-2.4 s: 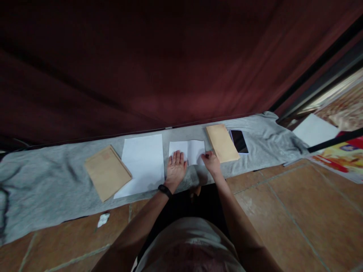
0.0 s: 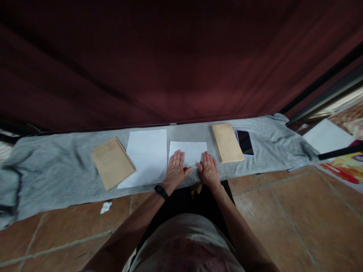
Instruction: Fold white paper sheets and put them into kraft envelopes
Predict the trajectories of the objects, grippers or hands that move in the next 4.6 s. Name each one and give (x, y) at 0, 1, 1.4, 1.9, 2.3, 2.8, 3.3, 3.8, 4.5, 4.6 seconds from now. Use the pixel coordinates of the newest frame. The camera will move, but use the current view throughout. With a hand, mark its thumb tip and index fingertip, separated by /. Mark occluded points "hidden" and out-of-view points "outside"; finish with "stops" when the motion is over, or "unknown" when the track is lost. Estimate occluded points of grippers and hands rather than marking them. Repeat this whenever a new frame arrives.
left hand: (191, 168)/(184, 154) (188, 157)/(189, 147) (181, 152)/(178, 143) (188, 154)/(188, 145) (184, 152)/(182, 143) (183, 155)/(178, 145) (187, 169)/(185, 157) (186, 175)/(189, 165) (186, 156)/(187, 146) (186, 154)/(186, 144)
right hand: (199, 164)/(204, 154) (190, 156)/(191, 147) (196, 153)/(201, 145) (186, 151)/(186, 144) (188, 150)/(191, 142) (198, 152)/(204, 144) (200, 154)/(206, 146) (189, 168)/(188, 158) (189, 176)/(188, 165) (189, 175)/(188, 165)

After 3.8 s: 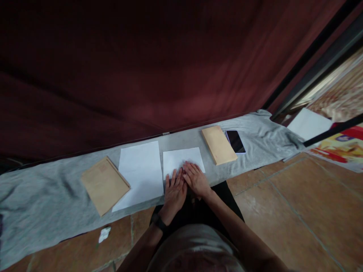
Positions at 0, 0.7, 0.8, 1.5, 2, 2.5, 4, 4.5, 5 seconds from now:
left hand: (184, 184)/(186, 173) (182, 165)/(181, 155) (181, 163)/(180, 153) (182, 177)/(175, 166) (185, 186)/(181, 173) (192, 184)/(189, 171) (172, 166)/(174, 162) (174, 169)/(171, 160) (180, 187)/(184, 183)
right hand: (185, 176)/(183, 166) (186, 184)/(184, 174) (186, 184)/(184, 173) (200, 172)/(203, 163) (200, 164)/(203, 162) (202, 163)/(201, 164) (197, 188)/(190, 183) (200, 187)/(192, 180) (199, 185)/(193, 181)

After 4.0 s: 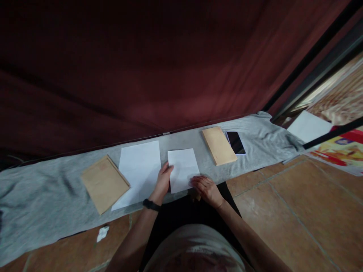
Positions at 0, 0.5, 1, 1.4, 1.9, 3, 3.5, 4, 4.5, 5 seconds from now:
folded white paper sheet: (184, 169) (185, 169) (185, 168) (185, 168) (184, 165) (184, 162) stops
left hand: (172, 165)/(174, 162) (174, 168)/(171, 160) (180, 187)/(183, 183) (176, 187)/(180, 185) (177, 184)/(179, 181) (175, 167)/(172, 170) (174, 162)/(171, 165) (174, 160)/(170, 163) (174, 159)/(170, 163) (179, 161)/(177, 158)
right hand: (196, 188)/(190, 183) (199, 187)/(192, 180) (199, 185)/(193, 181) (198, 183)/(194, 181) (198, 180)/(194, 177) (196, 163)/(199, 165) (195, 158)/(199, 160) (194, 156)/(199, 157) (189, 163)/(188, 158) (185, 169)/(185, 158)

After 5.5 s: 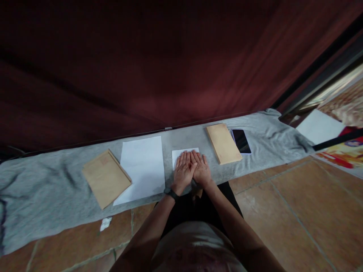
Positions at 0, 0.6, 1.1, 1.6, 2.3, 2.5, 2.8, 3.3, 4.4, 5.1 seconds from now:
left hand: (194, 164)/(189, 154) (183, 164)/(177, 154) (201, 171)/(199, 159) (187, 170)/(181, 158) (185, 171)/(180, 159) (185, 171)/(180, 159) (185, 171)/(179, 159) (195, 173)/(195, 162) (187, 160)/(181, 149) (198, 175)/(197, 163)
right hand: (190, 165)/(190, 154) (199, 161)/(200, 152) (201, 161)/(200, 153) (201, 161)/(201, 152) (189, 163)/(188, 154) (191, 158)/(190, 150) (196, 164)/(194, 155) (199, 175)/(196, 166) (200, 174)/(197, 166) (202, 173)/(198, 165)

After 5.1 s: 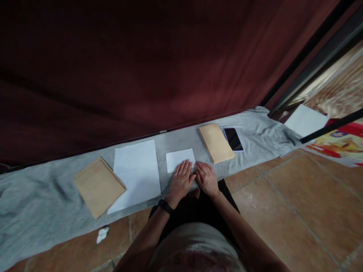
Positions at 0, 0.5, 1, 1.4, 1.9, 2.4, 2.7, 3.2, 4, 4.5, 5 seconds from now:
left hand: (194, 176)/(192, 164) (184, 173)/(178, 162) (182, 165)/(183, 161) (175, 164)/(180, 160) (186, 176)/(190, 175) (184, 176)/(180, 164) (182, 173)/(182, 161) (180, 167)/(175, 157) (176, 171)/(174, 159) (178, 170)/(175, 159) (179, 170)/(175, 159)
right hand: (197, 174)/(194, 165) (196, 164)/(194, 161) (188, 165)/(184, 159) (197, 161)/(197, 156) (197, 158)/(194, 152) (187, 164)/(185, 157) (181, 169)/(180, 160) (184, 165)/(187, 154) (178, 173)/(176, 164) (183, 165)/(184, 155) (192, 170)/(194, 158)

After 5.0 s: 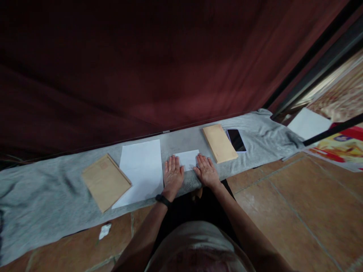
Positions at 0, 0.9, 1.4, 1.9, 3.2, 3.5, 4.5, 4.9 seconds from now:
left hand: (182, 169)/(179, 158) (190, 176)/(189, 164) (189, 165)/(188, 155) (183, 168)/(181, 157) (183, 168)/(183, 157) (183, 168)/(183, 157) (190, 164)/(188, 154) (184, 163)/(180, 154)
right hand: (194, 169)/(197, 157) (195, 169)/(197, 157) (195, 169)/(197, 157) (194, 168)/(195, 158) (188, 173)/(188, 162) (190, 171)/(192, 160) (195, 169)/(197, 158) (195, 169)/(198, 158)

